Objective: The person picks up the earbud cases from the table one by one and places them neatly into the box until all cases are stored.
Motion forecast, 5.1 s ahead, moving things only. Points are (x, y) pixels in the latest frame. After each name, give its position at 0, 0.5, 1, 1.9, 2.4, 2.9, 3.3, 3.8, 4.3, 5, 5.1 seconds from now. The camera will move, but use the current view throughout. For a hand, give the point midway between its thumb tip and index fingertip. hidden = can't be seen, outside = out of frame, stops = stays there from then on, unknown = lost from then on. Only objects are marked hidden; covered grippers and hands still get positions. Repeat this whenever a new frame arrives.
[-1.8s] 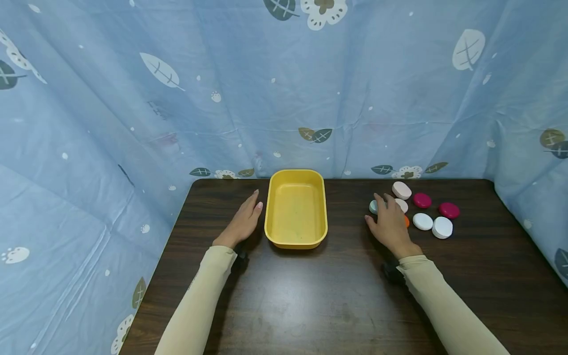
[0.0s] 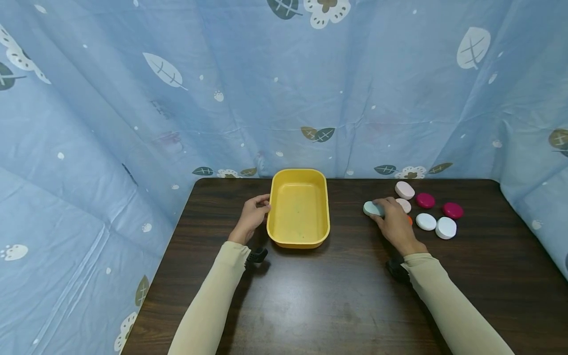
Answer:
light blue earbud case: (373, 209) (359, 198) (341, 188) (311, 182) (301, 180) (296, 182) (293, 184) (293, 187) (288, 192) stops
right hand: (373, 210) (359, 198) (341, 188) (309, 183) (297, 181) (293, 182) (291, 184) (291, 187) (290, 185) (312, 180) (317, 180)

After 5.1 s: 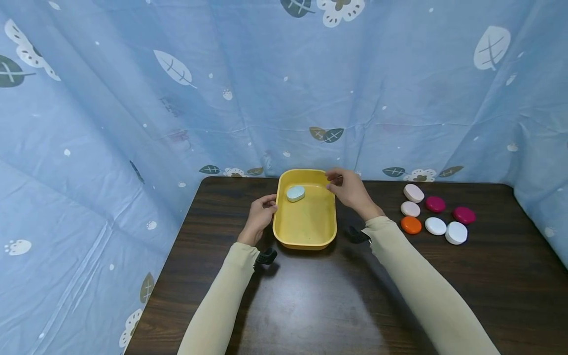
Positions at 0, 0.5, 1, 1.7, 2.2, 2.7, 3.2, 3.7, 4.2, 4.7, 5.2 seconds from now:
orange earbud case: (411, 225) (411, 225) (411, 225) (411, 225) (411, 224) (407, 223) (400, 224) (391, 221) (372, 207) (353, 195) (337, 187)
right hand: (325, 180) (356, 187) (385, 201) (421, 223) (418, 229) (409, 227) (400, 227) (389, 223) (373, 209) (352, 196) (334, 188)

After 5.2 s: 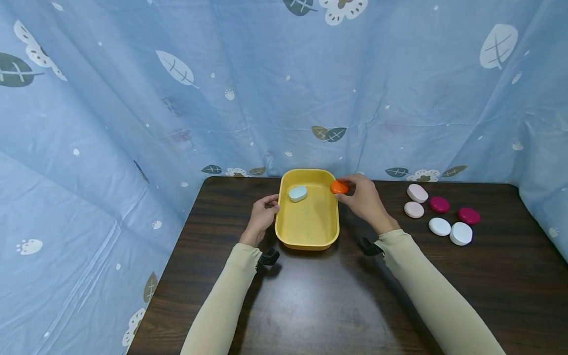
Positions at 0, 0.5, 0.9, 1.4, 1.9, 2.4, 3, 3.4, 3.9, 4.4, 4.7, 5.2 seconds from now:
orange earbud case: (339, 187) (330, 183) (323, 182) (318, 182) (314, 184) (315, 196) stops
right hand: (337, 188) (327, 183) (320, 180) (316, 181) (312, 183) (311, 182) (338, 182) (367, 190) (398, 200) (416, 205) (416, 207) (412, 208)

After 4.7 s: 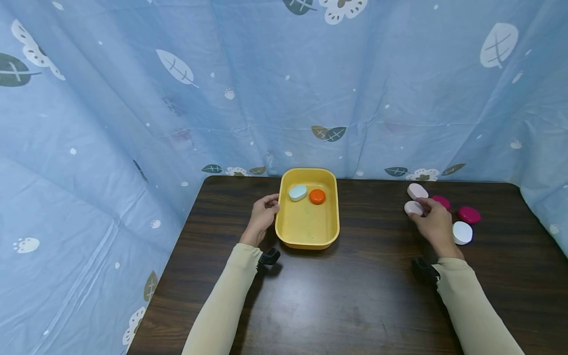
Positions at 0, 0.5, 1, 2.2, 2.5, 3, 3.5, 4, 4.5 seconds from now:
round pale pink earbud case: (414, 208) (411, 209) (397, 203) (338, 190) (323, 193) (310, 195) (303, 198) (302, 201) (303, 205)
right hand: (416, 207) (413, 208) (397, 203) (337, 190) (321, 193) (306, 196) (298, 199) (299, 199) (312, 191)

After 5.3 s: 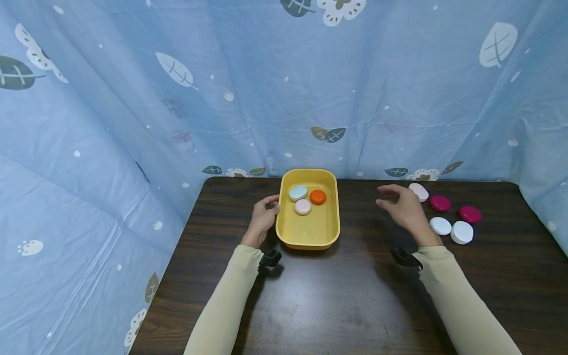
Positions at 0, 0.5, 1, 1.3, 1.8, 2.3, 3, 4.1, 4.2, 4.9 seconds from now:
oval white earbud case: (440, 226) (440, 226) (440, 226) (439, 226) (438, 226) (422, 225) (362, 202) (320, 199) (319, 201) (316, 205)
right hand: (379, 196) (416, 208) (442, 218) (445, 222) (438, 228) (420, 225) (361, 201) (316, 202) (315, 203) (312, 209)

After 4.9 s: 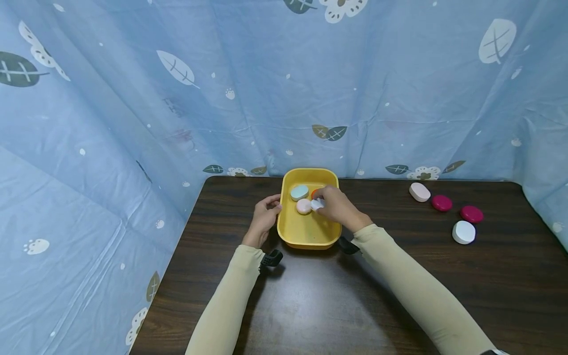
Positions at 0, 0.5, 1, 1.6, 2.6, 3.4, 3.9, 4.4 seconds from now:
squarish white earbud case: (463, 232) (463, 232) (463, 232) (463, 232) (462, 230) (456, 225) (420, 206) (376, 198)
right hand: (314, 207) (314, 205) (337, 195) (407, 202) (472, 224) (458, 225) (417, 205) (371, 197)

